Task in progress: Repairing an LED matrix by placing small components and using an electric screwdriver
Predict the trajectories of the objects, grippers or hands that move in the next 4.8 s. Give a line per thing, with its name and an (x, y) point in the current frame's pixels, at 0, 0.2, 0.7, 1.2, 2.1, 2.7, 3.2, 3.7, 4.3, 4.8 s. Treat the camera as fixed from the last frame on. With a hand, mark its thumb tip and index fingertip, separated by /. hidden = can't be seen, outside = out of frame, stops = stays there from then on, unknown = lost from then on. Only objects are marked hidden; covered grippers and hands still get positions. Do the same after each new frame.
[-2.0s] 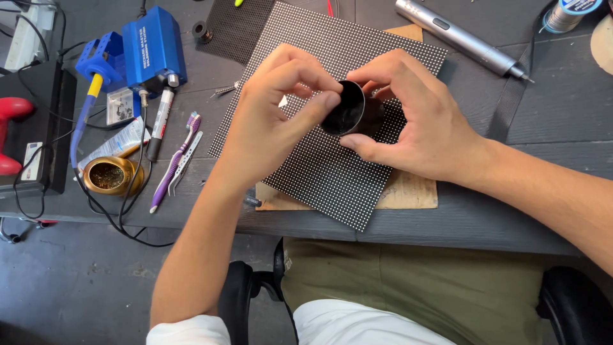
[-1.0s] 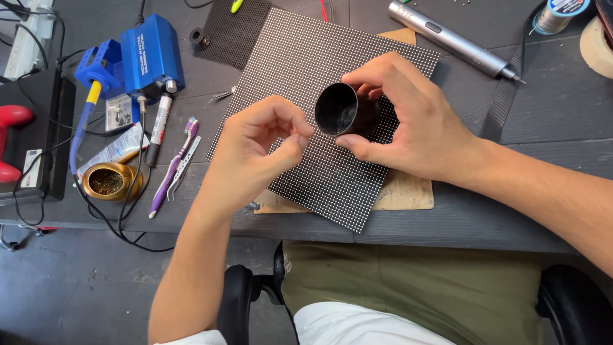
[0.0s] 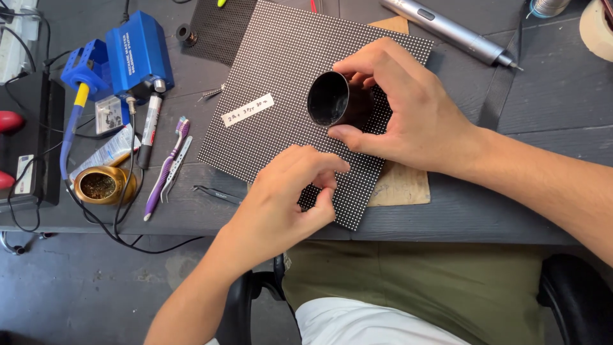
small black cup: (337, 99) (339, 101) (340, 102) (342, 103) (338, 113) (349, 100) (344, 101) (338, 105) (341, 92) (343, 93)
left hand: (323, 191)/(346, 173) (327, 196)/(337, 176) (332, 195)/(338, 186) (331, 189)/(348, 180) (300, 129)/(304, 129) (337, 100)/(340, 100) (331, 83)/(337, 84) (300, 99)/(312, 102) (349, 190)/(356, 187) (357, 196)/(363, 200)
right hand: (330, 131)/(338, 70) (332, 130)/(339, 71) (333, 130)/(341, 75) (333, 131)/(340, 77) (330, 139)/(338, 83) (327, 124)/(340, 68) (328, 134)/(341, 72) (329, 137)/(337, 75) (336, 123)/(347, 70) (339, 124)/(349, 71)

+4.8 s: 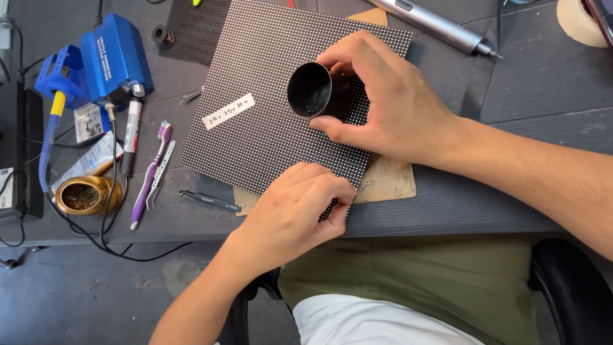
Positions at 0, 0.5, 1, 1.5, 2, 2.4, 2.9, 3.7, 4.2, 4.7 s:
small black cup: (319, 90) (320, 90) (321, 91) (320, 91) (319, 115) (322, 94) (313, 97) (310, 107) (310, 103) (311, 118)
left hand: (340, 194)/(345, 198) (343, 197)/(348, 201) (343, 196)/(352, 200) (334, 199)/(340, 198) (307, 117)/(301, 119) (316, 96)/(318, 96) (299, 90)/(304, 92) (273, 98)/(283, 99) (278, 138)/(276, 112) (289, 120)/(295, 108)
right hand: (317, 122)/(323, 67) (317, 121)/(324, 66) (318, 122)/(326, 68) (319, 123)/(323, 64) (304, 124)/(305, 93) (300, 117)/(318, 64) (314, 130)/(305, 66) (309, 138)/(300, 78) (311, 135)/(301, 75) (313, 148)/(296, 90)

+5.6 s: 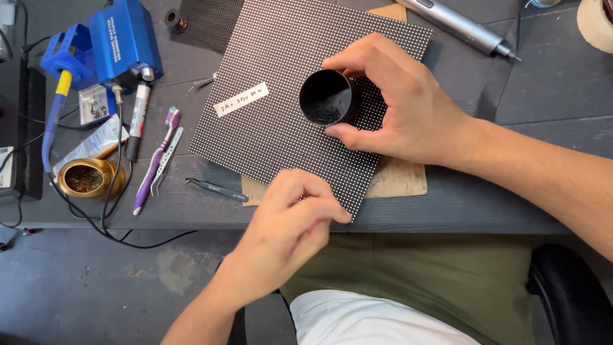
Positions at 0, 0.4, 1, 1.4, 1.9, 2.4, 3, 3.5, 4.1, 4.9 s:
small black cup: (330, 98) (331, 96) (331, 96) (331, 97) (331, 96) (328, 102) (345, 100) (328, 100) (324, 95) (326, 94)
left hand: (323, 209)/(347, 215) (317, 203)/(318, 195) (316, 204)/(321, 202) (312, 207)/(329, 203) (315, 207)/(327, 197) (288, 152)/(290, 144) (320, 106)/(314, 113) (325, 86)/(324, 95) (270, 175)/(282, 182) (292, 192)/(305, 182)

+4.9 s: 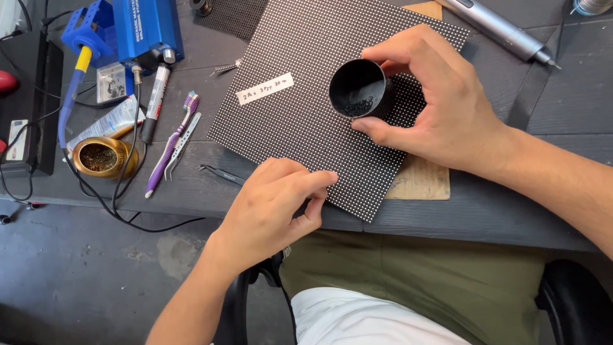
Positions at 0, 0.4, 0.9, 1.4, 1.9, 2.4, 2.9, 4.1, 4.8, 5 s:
small black cup: (362, 89) (362, 90) (360, 114) (363, 90) (362, 90) (362, 92) (363, 94) (385, 92) (367, 80) (366, 84)
left hand: (314, 188)/(331, 178) (312, 192)/(323, 197) (335, 106)/(353, 115) (314, 180)/(331, 155) (314, 183)/(338, 174) (302, 189)/(342, 172) (320, 193)/(351, 176) (364, 94)/(358, 96) (379, 77)/(362, 86) (380, 81)/(355, 88)
right hand: (351, 119)/(366, 58) (354, 121)/(366, 60) (353, 143)/(356, 83) (355, 120)/(368, 59) (354, 121)/(367, 60) (353, 122)/(363, 62) (355, 123)/(364, 62) (364, 98)/(373, 50) (357, 119)/(376, 44) (355, 121)/(374, 47)

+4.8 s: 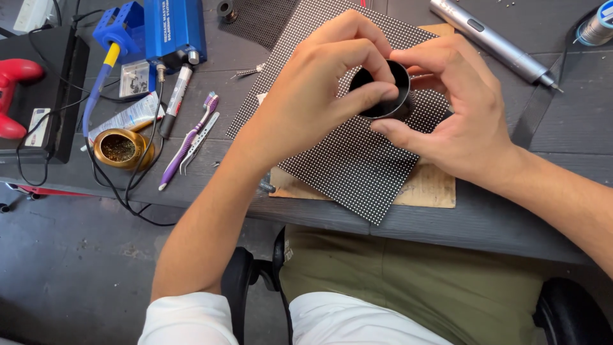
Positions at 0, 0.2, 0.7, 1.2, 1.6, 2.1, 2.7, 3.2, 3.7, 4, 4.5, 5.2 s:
small black cup: (384, 89) (383, 93) (375, 104) (374, 99) (370, 97) (372, 96) (372, 98) (371, 98) (372, 98) (375, 98) (375, 99) (380, 100)
left hand: (397, 87)/(381, 93) (398, 90)/(375, 95) (354, 86)/(378, 87) (315, 156)/(296, 134) (309, 187)/(305, 171) (309, 184)/(313, 169) (311, 185)/(318, 166) (306, 185)/(318, 157) (312, 188)/(322, 179) (338, 201)/(342, 205) (335, 197)/(348, 205) (349, 199)/(354, 208)
right hand: (372, 125)/(395, 57) (370, 127)/(392, 60) (369, 133)/(383, 73) (367, 130)/(382, 74) (366, 128)/(382, 68) (365, 128)/(382, 70) stops

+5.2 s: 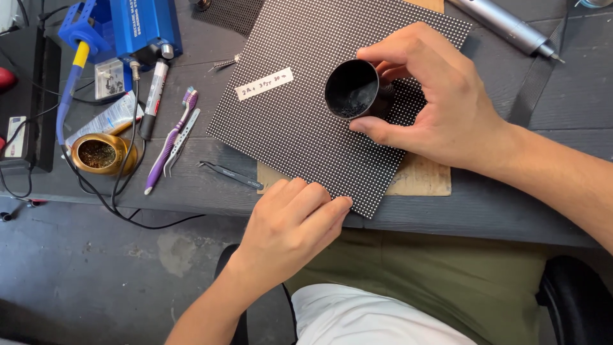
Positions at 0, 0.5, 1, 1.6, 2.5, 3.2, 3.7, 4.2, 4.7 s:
small black cup: (358, 89) (360, 90) (362, 88) (363, 88) (366, 80) (378, 41) (370, 45) stops
silver electric screwdriver: (493, 14) (493, 14) (493, 14) (493, 14) (493, 14) (493, 14) outside outside (120, 153)
left hand: (337, 195)/(343, 204) (336, 192)/(340, 199) (339, 198)/(347, 198) (340, 202)/(350, 197) (340, 202)/(350, 195) (264, 171)/(267, 172) (250, 157)/(254, 161) (211, 151)/(242, 112) (138, 170)/(179, 138)
right hand: (351, 121)/(361, 57) (350, 122)/(363, 56) (353, 120)/(367, 54) (353, 119)/(367, 54) (358, 111)/(372, 45) (377, 71)/outside (484, 26)/(504, 12) outside (305, 193)/(318, 139)

